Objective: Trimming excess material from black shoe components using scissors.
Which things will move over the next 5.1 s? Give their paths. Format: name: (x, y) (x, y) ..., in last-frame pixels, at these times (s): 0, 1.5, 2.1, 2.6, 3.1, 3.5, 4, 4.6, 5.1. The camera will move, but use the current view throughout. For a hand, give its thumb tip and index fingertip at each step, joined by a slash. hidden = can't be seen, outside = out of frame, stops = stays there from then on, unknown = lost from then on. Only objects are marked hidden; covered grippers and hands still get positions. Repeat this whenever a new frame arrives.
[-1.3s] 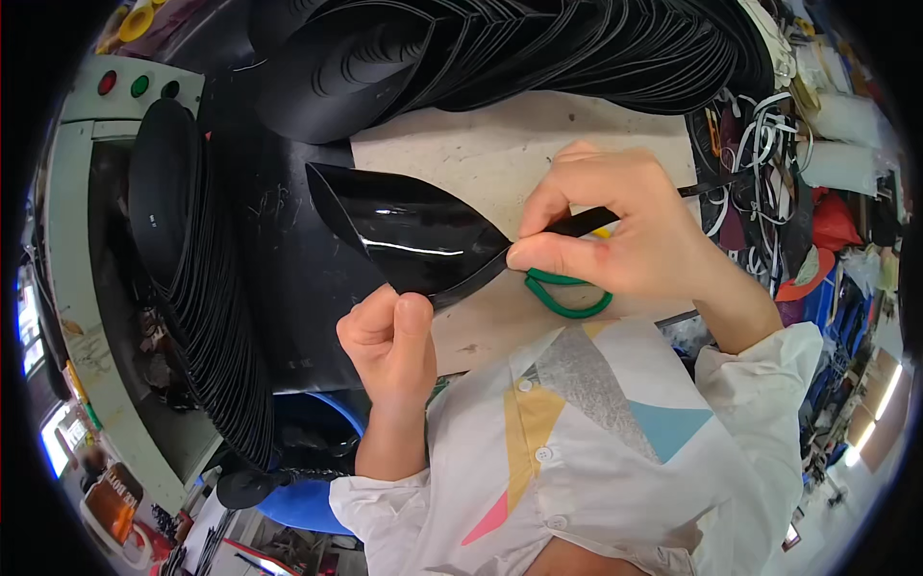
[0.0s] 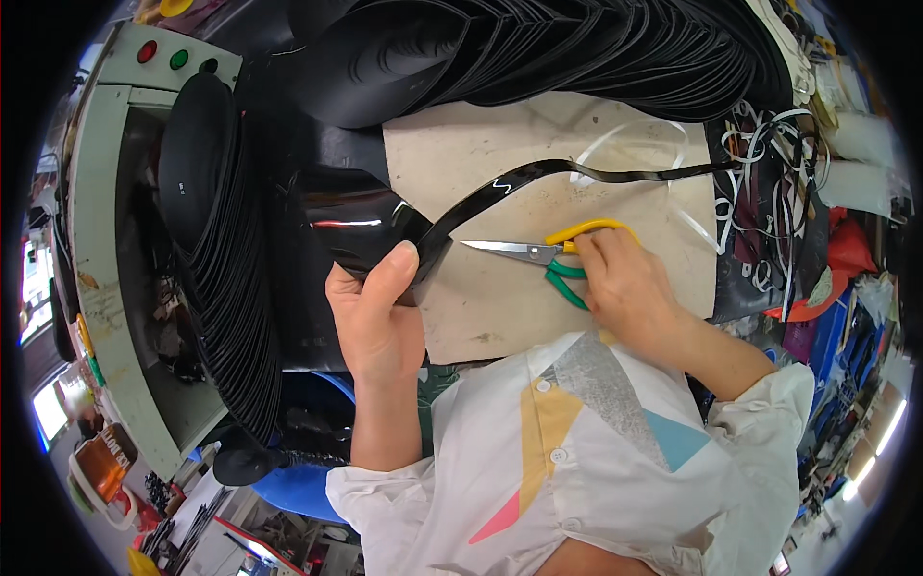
scissors with green and yellow handles: (555, 255) (513, 285) (557, 264) stops
long glossy black strip: (541, 168) (529, 191) (669, 215) (653, 228) (663, 144) (658, 27) (592, 203) (563, 218) (493, 248)
glossy black shoe upper: (368, 230) (196, 155) (196, 143) stops
glossy black shoe upper: (375, 65) (375, 65) (376, 64) (369, 75) (365, 89) (364, 69) (423, 186) (426, 208) (408, 207)
left hand: (402, 255)/(389, 221) (210, 217)/(203, 227) (484, 46)/(478, 40) (463, 60)/(456, 66) (453, 40)/(450, 73) (301, 38)/(324, 36) (461, 240)/(478, 218) (503, 259)/(502, 273) (435, 244)/(437, 291)
right hand: (593, 281)/(589, 252) (538, 283)/(531, 251) (494, 235)/(499, 228) (492, 218)/(500, 217) outside (618, 25)/(614, 6) (540, 224)/(551, 215) (513, 243)/(530, 237) (545, 266)/(558, 253)

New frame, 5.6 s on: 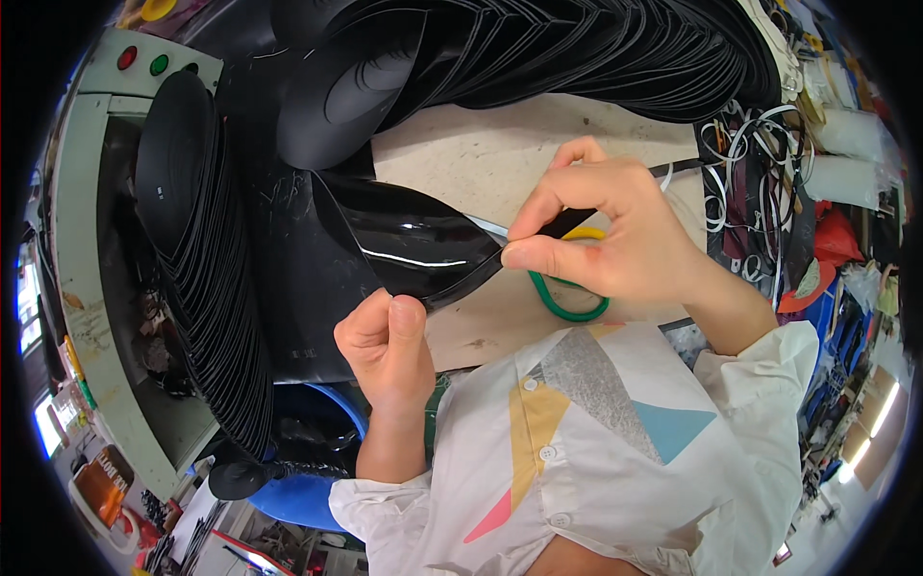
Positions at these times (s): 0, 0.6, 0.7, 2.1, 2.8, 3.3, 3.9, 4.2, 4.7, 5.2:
scissors with green and yellow handles: (555, 281) (555, 281) (555, 281) (555, 281) (549, 310) (545, 297) (522, 311) (526, 289) stops
long glossy black strip: (570, 220) (614, 193) (604, 189) (508, 168) (507, 176) (507, 167) (445, 255) (460, 242) (682, 195) (581, 170)
glossy black shoe upper: (407, 238) (363, 253) (354, 245) (327, 245) (344, 266) (342, 264) (182, 149) (171, 147) stops
glossy black shoe upper: (350, 94) (350, 94) (350, 94) (350, 94) (350, 94) (350, 94) (350, 94) (350, 94) (344, 100) (363, 138)
left hand: (396, 300)/(416, 335) (415, 326)/(367, 280) (415, 323)/(363, 275) (406, 283)/(389, 266) (405, 300)/(381, 274) (417, 291)/(395, 273) (219, 200)/(203, 221) (242, 141)/(226, 138) (450, 27)/(429, 49) (380, 139)/(396, 140)
right hand: (517, 270)/(532, 253) (455, 309)/(454, 272) (449, 310)/(451, 278) (607, 261)/(609, 240) (544, 360)/(564, 296) (535, 350)/(571, 291) (489, 256)/(476, 232) (484, 248)/(478, 235) (522, 224)/(537, 210) (573, 162)/(572, 159)

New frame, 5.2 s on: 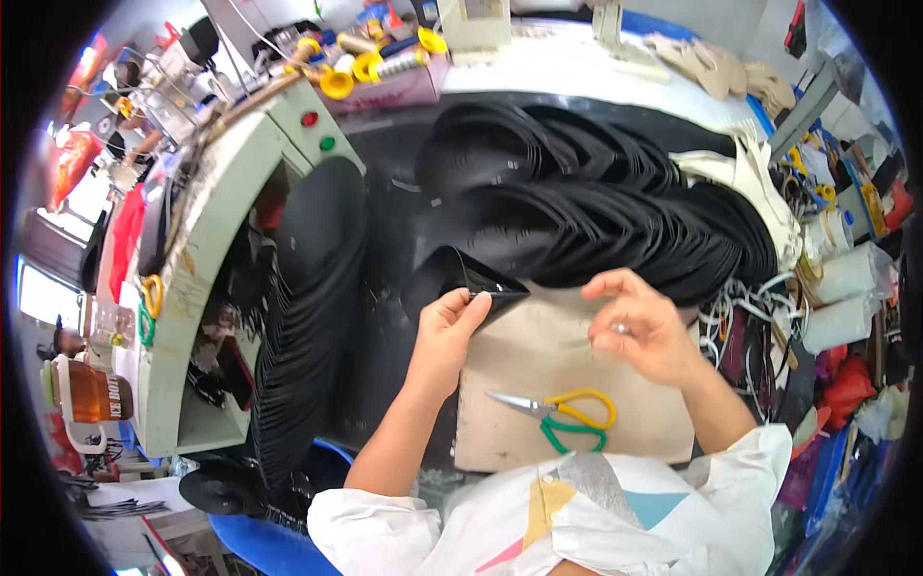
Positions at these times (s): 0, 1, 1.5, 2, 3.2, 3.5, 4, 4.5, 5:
scissors with green and yellow handles: (551, 412) (551, 412) (551, 412) (551, 412) (556, 413) (570, 418) (562, 416) (545, 418) (547, 418)
long glossy black strip: (598, 336) (591, 366) (523, 391) (589, 373) (557, 336) (560, 337) (563, 332) (556, 363) (608, 373)
glossy black shoe upper: (469, 285) (491, 353) (473, 349) (481, 360) (445, 353) (449, 355) (454, 355) (287, 195) (321, 213)
left hand: (488, 293)/(497, 296) (529, 388)/(528, 390) (490, 375)/(483, 405) (461, 398)/(473, 416) (469, 383)/(466, 356) (460, 384)/(466, 355) (472, 386)/(474, 356) (344, 255)/(330, 245) (457, 248)/(449, 243)
right hand: (596, 331)/(595, 329) (542, 374)/(550, 372) (553, 402)/(571, 388) (542, 397)/(557, 380) (582, 429)/(582, 406) (561, 461)/(580, 417) (543, 456)/(581, 419) (566, 443)/(576, 414) (514, 394)/(516, 385)

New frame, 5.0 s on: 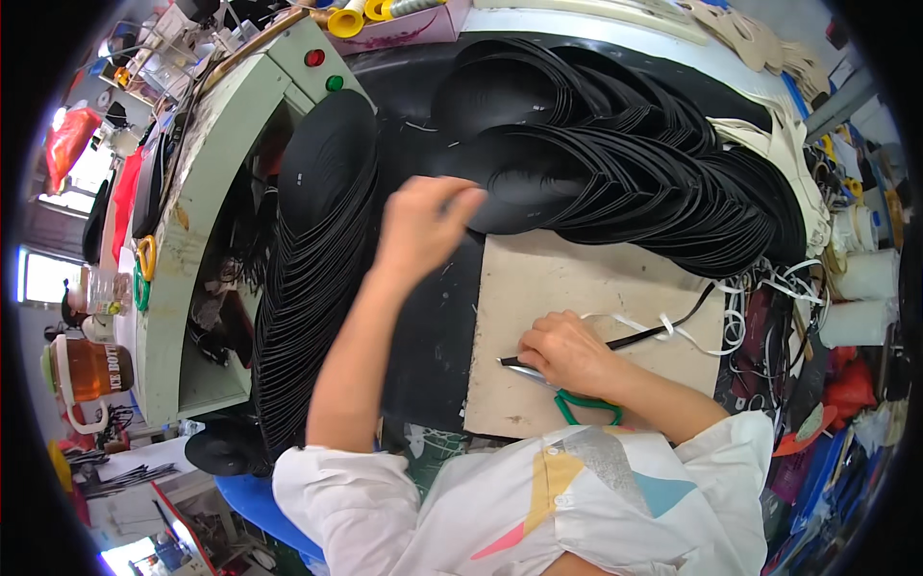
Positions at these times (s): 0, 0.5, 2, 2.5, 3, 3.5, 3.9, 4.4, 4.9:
scissors with green and yellow handles: (562, 392) (562, 392) (562, 392) (562, 392) (562, 392) (562, 392) (562, 392) (562, 392) (578, 381)
long glossy black strip: (627, 341) (619, 296) (619, 339) (617, 348) (552, 354) (606, 340) (622, 327) (577, 326) (576, 310)
glossy black shoe upper: (522, 183) (488, 190) (518, 305) (516, 309) (510, 302) (511, 319) (475, 315) (452, 318) (450, 308)
left hand: (478, 194)/(468, 190) (590, 194)/(553, 210) (547, 356)/(550, 365) (561, 352)/(552, 367) (520, 339)/(518, 362) (479, 363)/(487, 385) (501, 377)/(474, 326) (480, 366)/(473, 354) (461, 346)/(460, 309)
right hand: (529, 357)/(531, 347) (615, 301)/(618, 305) (579, 352)/(583, 344) (574, 349)/(578, 346) (589, 370)/(607, 360) (574, 356)/(579, 351) (518, 373)/(528, 365) (646, 302)/(640, 285) (589, 404)/(604, 377)

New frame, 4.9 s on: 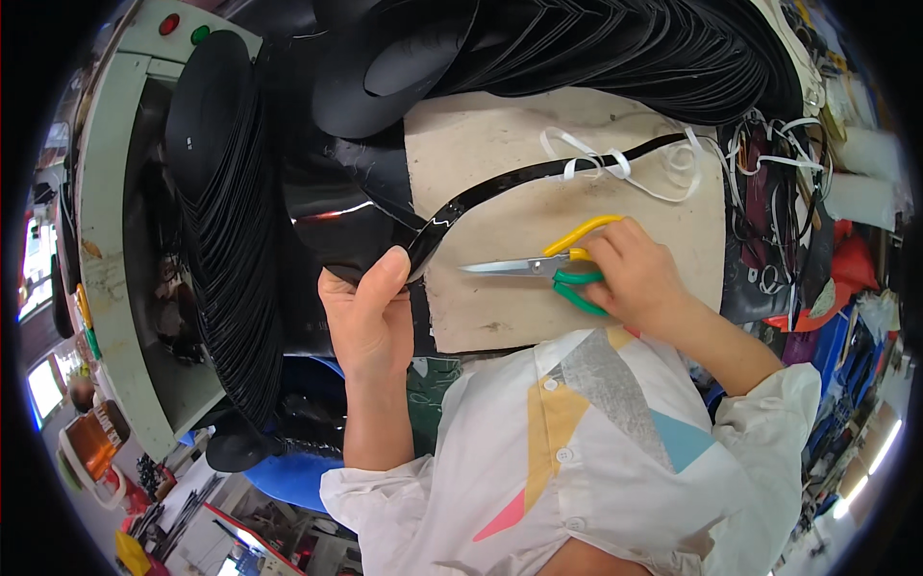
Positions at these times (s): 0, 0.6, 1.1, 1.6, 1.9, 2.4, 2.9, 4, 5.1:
scissors with green and yellow handles: (558, 266) (548, 281) (563, 269) (541, 283) stops
long glossy black strip: (526, 173) (526, 174) (548, 168) (582, 175) (606, 135) (739, 129) (680, 109) (598, 192) (564, 198)
glossy black shoe upper: (350, 216) (357, 219) (330, 225) (203, 103) stops
glossy black shoe upper: (394, 66) (394, 66) (394, 66) (394, 66) (394, 66) (394, 66) (388, 68) (444, 180) (428, 204)
curly white backing ribbon: (620, 163) (620, 163) (620, 163) (620, 163) (620, 163) (661, 156) hidden (721, 144) (721, 144)
left hand: (384, 260)/(374, 212) (409, 261)/(392, 231) (376, 257)/(346, 215) (221, 155)/(213, 151) (337, 179)/(328, 157) (585, 202)/(585, 181) (452, 10)/(447, 33) (519, 219)/(506, 219) (404, 265)/(431, 256)
right hand: (580, 291)/(591, 255) (543, 363)/(564, 276) (551, 316)/(587, 276) (508, 253)/(494, 229) (525, 222)/(518, 204) unknown

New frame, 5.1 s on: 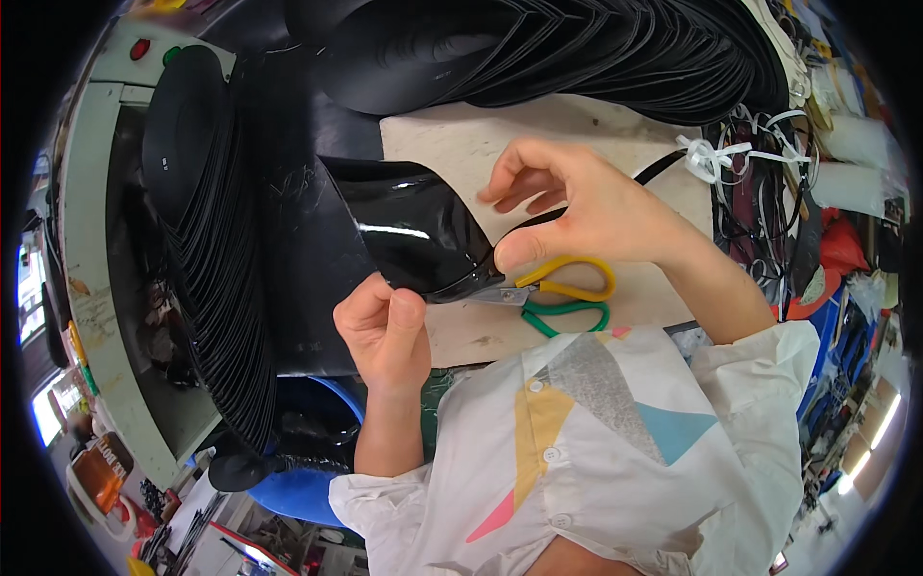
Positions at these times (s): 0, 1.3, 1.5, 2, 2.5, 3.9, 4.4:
scissors with green and yellow handles: (528, 295) (578, 273) (567, 286) (570, 274) (538, 283) (543, 296) (543, 296)
long glossy black strip: (548, 217) (548, 176) (558, 162) (557, 154) (553, 196) (629, 132) (653, 53)
glossy black shoe upper: (411, 228) (383, 220) (403, 208) (401, 208) (168, 119) (183, 124) (183, 124)
left hand: (390, 296)/(417, 283) (416, 263)/(408, 222) (432, 258)/(443, 209) (447, 257)/(445, 213) (194, 179)/(186, 177) (496, 32)/(498, 66) (496, 33)/(478, 49)
right hand: (505, 252)/(509, 203) (580, 326)/(587, 271) (566, 357)/(585, 291) (552, 334)/(597, 282) (567, 293)/(563, 254) (623, 141)/(621, 135) (614, 41)/(614, 22)

